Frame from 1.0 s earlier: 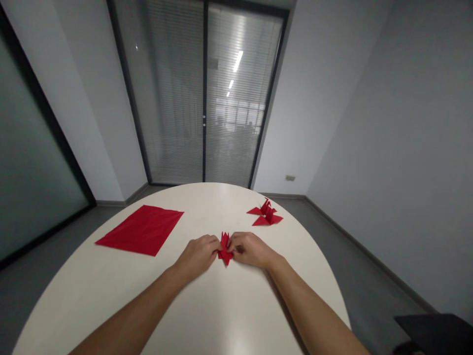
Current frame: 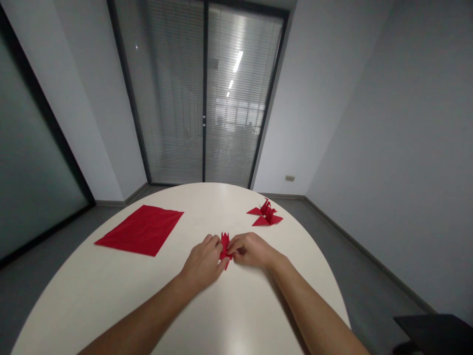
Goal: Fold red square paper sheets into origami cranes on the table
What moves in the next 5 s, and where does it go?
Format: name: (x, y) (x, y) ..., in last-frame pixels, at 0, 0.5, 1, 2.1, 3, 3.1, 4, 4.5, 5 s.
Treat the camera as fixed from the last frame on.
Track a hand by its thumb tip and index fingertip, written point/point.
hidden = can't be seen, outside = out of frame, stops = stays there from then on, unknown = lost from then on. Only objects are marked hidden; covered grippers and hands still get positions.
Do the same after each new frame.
left hand: (227, 256)/(225, 251) (230, 261)/(226, 254) (231, 264)/(226, 260) (229, 265)/(231, 258) (223, 260)/(227, 255) (224, 259)/(227, 253) (214, 251)/(229, 247) (216, 247)/(223, 244) (217, 243)/(223, 237)
right hand: (239, 255)/(226, 257) (238, 252)/(229, 254) (238, 252)/(236, 250) (234, 246)/(231, 245) (237, 252)/(227, 252) (237, 252)/(227, 251) (234, 250)/(226, 244) (233, 248)/(227, 244) (239, 241)/(229, 237)

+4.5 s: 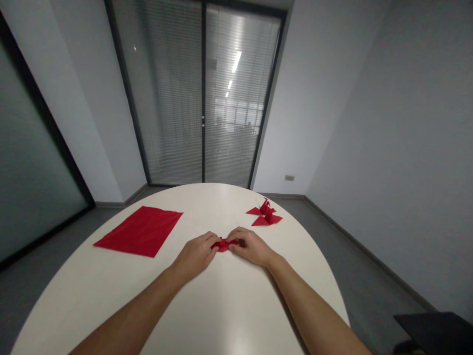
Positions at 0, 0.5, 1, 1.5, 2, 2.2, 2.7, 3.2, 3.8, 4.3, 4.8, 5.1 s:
left hand: (215, 246)/(222, 244) (216, 242)/(222, 236) (220, 242)/(222, 230) (219, 242)/(220, 227) (217, 239)/(222, 240) (215, 247)/(221, 249) (215, 253)/(221, 254) (218, 244)/(219, 250) (218, 243)/(217, 248) (216, 242)/(216, 249) (218, 243)/(221, 242) (219, 249)/(225, 251)
right hand: (232, 247)/(226, 244) (238, 240)/(228, 237) (234, 235)/(227, 226) (233, 237)/(228, 219) (230, 240)/(225, 238) (233, 245)/(222, 246) (234, 253)/(224, 252) (230, 244)/(228, 247) stops

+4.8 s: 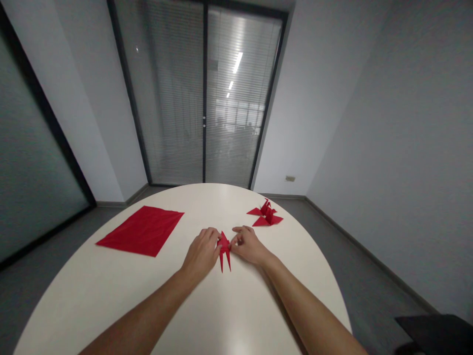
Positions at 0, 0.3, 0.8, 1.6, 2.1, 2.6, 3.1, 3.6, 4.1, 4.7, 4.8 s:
red origami crane: (225, 247) (226, 247) (226, 246) (224, 249) (223, 249) (225, 249) (224, 248) (224, 236) (225, 233) (222, 239) (221, 238)
left hand: (218, 243)/(221, 242) (219, 249)/(226, 251) (223, 258)/(229, 251) (218, 268)/(226, 249) (215, 258)/(223, 250) (214, 252)/(226, 242) (216, 252)/(222, 235) (218, 241)/(221, 230) (217, 237)/(216, 234) stops
right hand: (232, 247)/(231, 248) (231, 247)/(231, 246) (231, 248)/(224, 236) (230, 249)/(221, 236) (232, 250)/(222, 236) (234, 253)/(223, 236) (233, 252)/(223, 238) (229, 237)/(225, 232) (228, 234)/(221, 232) (228, 233)/(225, 240) (227, 234)/(224, 237)

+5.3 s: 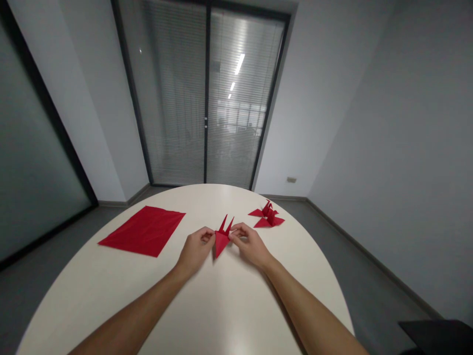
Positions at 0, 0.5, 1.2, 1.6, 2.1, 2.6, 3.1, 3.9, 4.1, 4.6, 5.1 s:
left hand: (217, 235)/(218, 237) (217, 236)/(216, 241) (220, 238)/(217, 231) (218, 237)/(217, 235) (218, 241)/(218, 239) (218, 240)/(218, 237) (217, 240)/(217, 237) (217, 239)/(217, 237) (217, 240)/(217, 238) (218, 238)/(214, 234) (211, 231)/(212, 218)
right hand: (229, 235)/(230, 232) (231, 239)/(227, 236) (231, 240)/(229, 238) (229, 241)/(229, 237) (235, 236)/(232, 227) (234, 235)/(233, 230) (233, 235)/(233, 236) (232, 236)/(230, 233) (232, 235)/(232, 237) (226, 248)/(228, 223) (227, 249)/(227, 227)

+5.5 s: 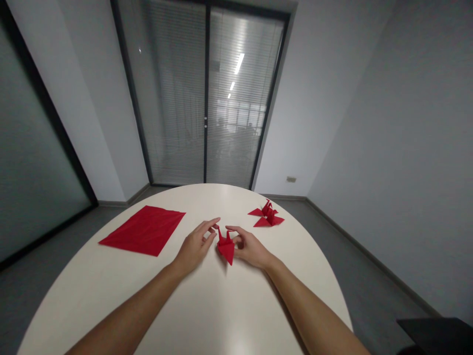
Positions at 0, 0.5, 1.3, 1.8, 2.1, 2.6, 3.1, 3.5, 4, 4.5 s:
red origami crane: (225, 247) (227, 246) (226, 248) (226, 249) (226, 249) (226, 246) (226, 237) (225, 238) (225, 243) (224, 245)
left hand: (215, 233)/(221, 221) (216, 235)/(218, 235) (218, 235)/(219, 235) (218, 234)/(219, 236) (219, 235)/(217, 234) (219, 235)/(217, 233) (216, 234)/(210, 223) (221, 239)/(217, 226) (217, 232)/(221, 231) (219, 234)/(218, 231)
right hand: (227, 253)/(225, 229) (228, 250)/(227, 228) (226, 251)/(224, 230) (226, 252)/(224, 230) (227, 251)/(224, 230) (227, 249)/(225, 229) (227, 238)/(228, 225) (226, 240)/(226, 226) (226, 243)/(226, 227) (225, 247)/(224, 228)

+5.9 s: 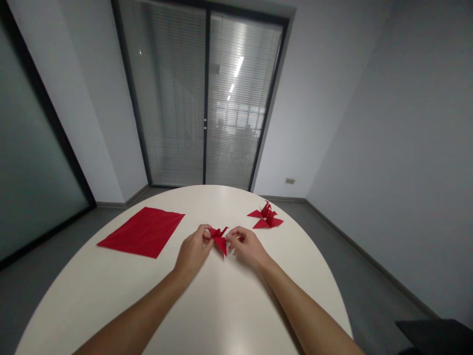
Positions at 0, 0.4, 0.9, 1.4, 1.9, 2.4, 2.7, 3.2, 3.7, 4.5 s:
red origami crane: (219, 240) (228, 238) (243, 232) (265, 238) (266, 231) stops
red square paper sheet: (144, 232) (144, 232) (144, 232) (144, 232) (144, 232) (144, 232) (144, 232) (173, 232) (216, 249) (218, 252)
left hand: (212, 240)/(213, 230) (223, 251)/(227, 239) (214, 242)/(218, 236) (210, 243)/(214, 238) (210, 244)/(214, 239) (210, 244)/(215, 238) (201, 236)/(202, 228) (209, 242)/(204, 236) (211, 248)/(214, 230) (215, 249)/(212, 233)
right hand: (226, 235)/(228, 239) (230, 233)/(232, 238) (256, 228)/(256, 232) (278, 236)/(282, 238) (277, 228)/(282, 234) (275, 218)/(282, 224) (262, 216)/(262, 218) (227, 245)/(223, 235) (226, 251)/(219, 243) (219, 249)/(220, 232)

